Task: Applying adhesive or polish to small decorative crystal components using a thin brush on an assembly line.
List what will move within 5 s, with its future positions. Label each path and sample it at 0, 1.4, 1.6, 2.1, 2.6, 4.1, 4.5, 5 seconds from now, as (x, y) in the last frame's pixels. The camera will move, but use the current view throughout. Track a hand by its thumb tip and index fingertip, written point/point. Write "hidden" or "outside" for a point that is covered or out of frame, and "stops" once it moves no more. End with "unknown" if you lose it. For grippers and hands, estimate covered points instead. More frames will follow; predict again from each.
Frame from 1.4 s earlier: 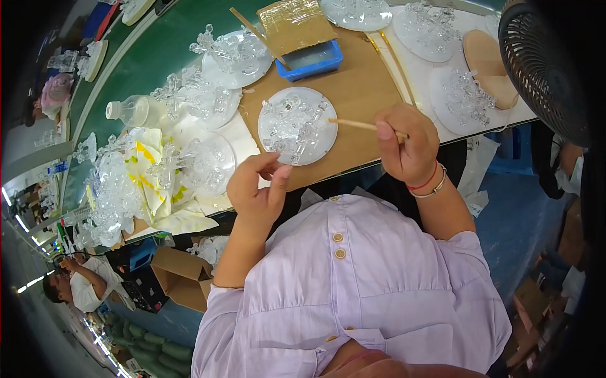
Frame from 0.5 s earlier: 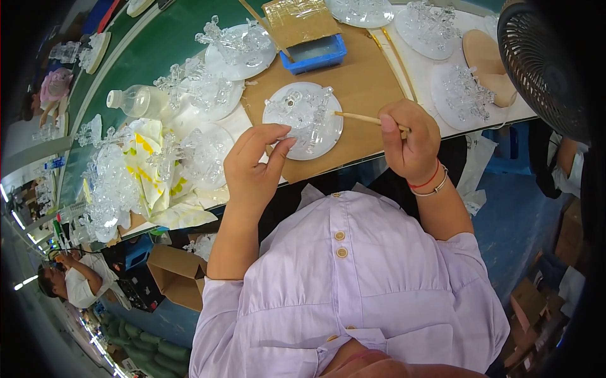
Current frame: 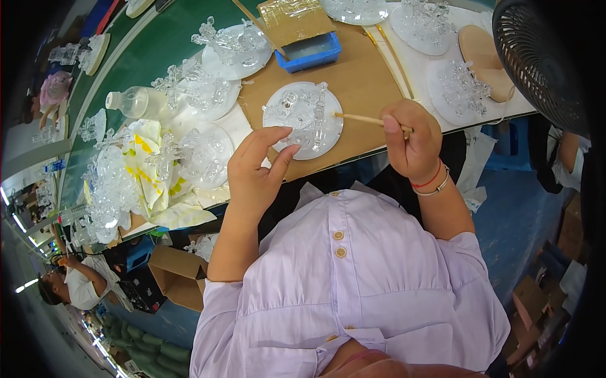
thin wooden-handled brush: (373, 121) (373, 136) (367, 146) (381, 132) (382, 131) (393, 134) (380, 161) (393, 134)
crystal ornament on round white base: (303, 119) (307, 119) (308, 121) (309, 120) (313, 120) (322, 119) stops
left hand: (294, 145)/(287, 130) (301, 148)/(293, 133) (311, 148)/(300, 134) (304, 148)/(299, 136) (312, 146)/(308, 137) (331, 142)/(326, 137) stops
right hand: (387, 115)/(390, 115) (386, 131)/(390, 132) (379, 142)/(383, 143) (394, 128)/(398, 129) (395, 127)/(398, 128) (403, 130)/(408, 131) (391, 158)/(395, 160) (405, 128)/(410, 130)

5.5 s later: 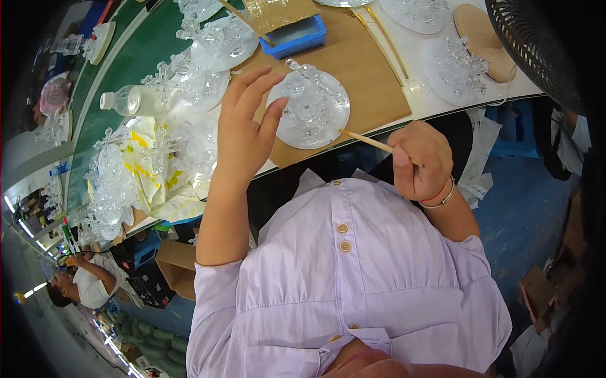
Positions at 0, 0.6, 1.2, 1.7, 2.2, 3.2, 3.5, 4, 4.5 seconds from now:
thin wooden-handled brush: (376, 144) (368, 157) (434, 76) (343, 31) (383, 31) (498, 104) (449, 94) (332, 17) (317, 13)
crystal ornament on round white base: (309, 108) (311, 108) (146, 67) outside outside stops
crystal ornament on round white base: (199, 9) (199, 9) (199, 9) (199, 9) (199, 9) (242, 136) (277, 103) stops
left hand: (283, 99)/(279, 78) (299, 91)/(301, 81) (112, 69)/(106, 59) outside/(163, 2) outside (172, 112)/(154, 113) (246, 83)/(232, 84) (258, 113)/(234, 92) (260, 113)/(235, 94)
right hand: (396, 144)/(399, 146) (387, 169)/(393, 166) (513, 147)/(503, 128) (406, 100)/(407, 75) (443, 103)/(444, 79) (516, 185)/(529, 160) (473, 133)/(484, 121) (347, 11)/(355, 6) (321, 6)/(329, 2)

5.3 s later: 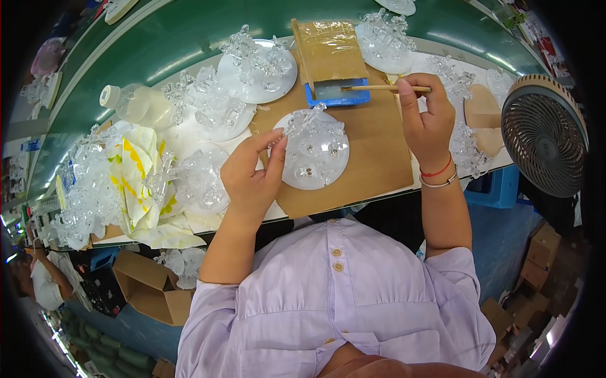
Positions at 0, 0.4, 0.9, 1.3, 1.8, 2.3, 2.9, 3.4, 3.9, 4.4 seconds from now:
thin wooden-handled brush: (383, 88) (423, 147) (377, 198) (356, 189) (344, 170) (348, 167) (329, 167) (319, 182) (320, 184) (310, 151)
right hand: (399, 84)/(403, 82) (467, 166)/(466, 161) (394, 215)/(401, 212) (374, 211)/(383, 210) (354, 189)/(357, 186) (358, 170)/(362, 168) (340, 171)/(342, 166) (322, 219)/(341, 207) (311, 203)/(335, 191) (313, 156)/(321, 151)

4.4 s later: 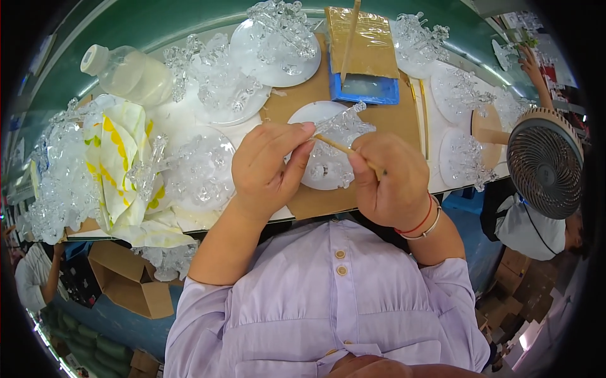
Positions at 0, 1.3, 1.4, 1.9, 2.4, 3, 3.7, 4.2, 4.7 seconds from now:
thin wooden-handled brush: (346, 150) (395, 164) (391, 166) (385, 159) (376, 155) (349, 169) (390, 176) (395, 146) (414, 146)
crystal ornament on round white base: (328, 142) (334, 139) (334, 139) (335, 140) (334, 143) (335, 147) (340, 146) stops
right hand: (347, 156)/(360, 153) (412, 164)/(420, 167) (408, 166)/(414, 170) (394, 170)/(405, 170) (378, 165)/(389, 164) (352, 163)/(367, 169) (399, 178)/(408, 179) (406, 144)/(411, 144) (424, 149)/(425, 148)

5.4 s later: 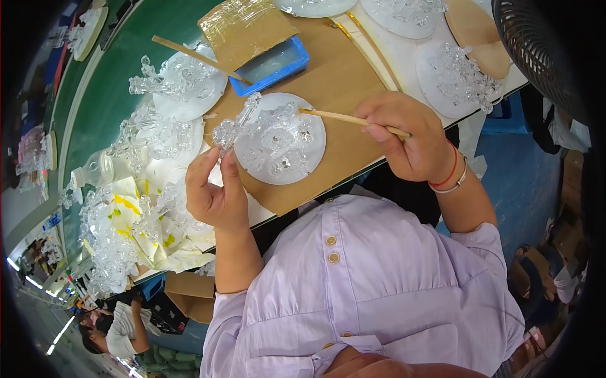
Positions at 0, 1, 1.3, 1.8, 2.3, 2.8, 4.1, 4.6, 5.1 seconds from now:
thin wooden-handled brush: (350, 119) (306, 38) (306, 41) (378, 54) (358, 106) (346, 101) (366, 150) (362, 164) (351, 165)
crystal ornament on round white base: (277, 138) (273, 141) (273, 140) (272, 141) (274, 140) (272, 141) (273, 142) (272, 149) (271, 149)
left hand: (231, 152)/(214, 150) (228, 168)/(210, 157) (228, 165)/(212, 156) (227, 162)/(213, 154) (224, 163)/(210, 156) (221, 164)/(209, 155) (224, 163)/(211, 157) (228, 173)/(213, 169) (152, 197)/(149, 185)
right hand: (373, 123)/(370, 119) (311, 25)/(323, 24) (308, 27)/(324, 26) (419, 44)/(421, 44) (386, 94)/(385, 95) (365, 87)/(365, 89) (386, 144)/(388, 145) (380, 161)/(385, 163) (378, 160)/(381, 162)

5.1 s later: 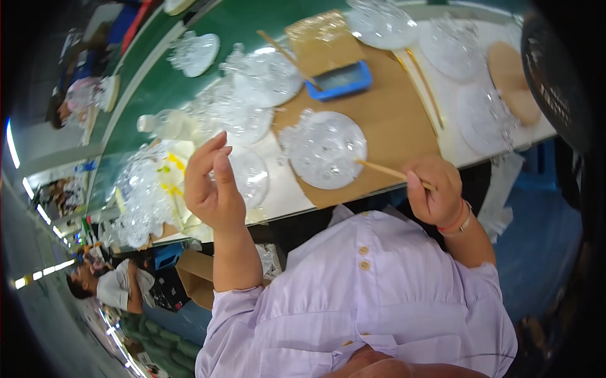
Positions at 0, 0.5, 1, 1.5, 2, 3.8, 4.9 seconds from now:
thin wooden-handled brush: (390, 172) (411, 176) (454, 195) (467, 247) (449, 200) (386, 149) (377, 74)
crystal ornament on round white base: (196, 54) (210, 42) outside (438, 115) (433, 84) stops
left hand: (222, 154)/(221, 145) (199, 26)/(180, 14) outside (414, 92)/(421, 91) (391, 89)/(410, 58) (286, 167)/(272, 142) (285, 168)/(272, 146)
right hand: (412, 172)/(414, 173) (434, 177)/(433, 178) (493, 220)/(490, 208) (503, 287)/(506, 267) (486, 216)/(486, 203) (408, 154)/(400, 149) (379, 67)/(389, 64)

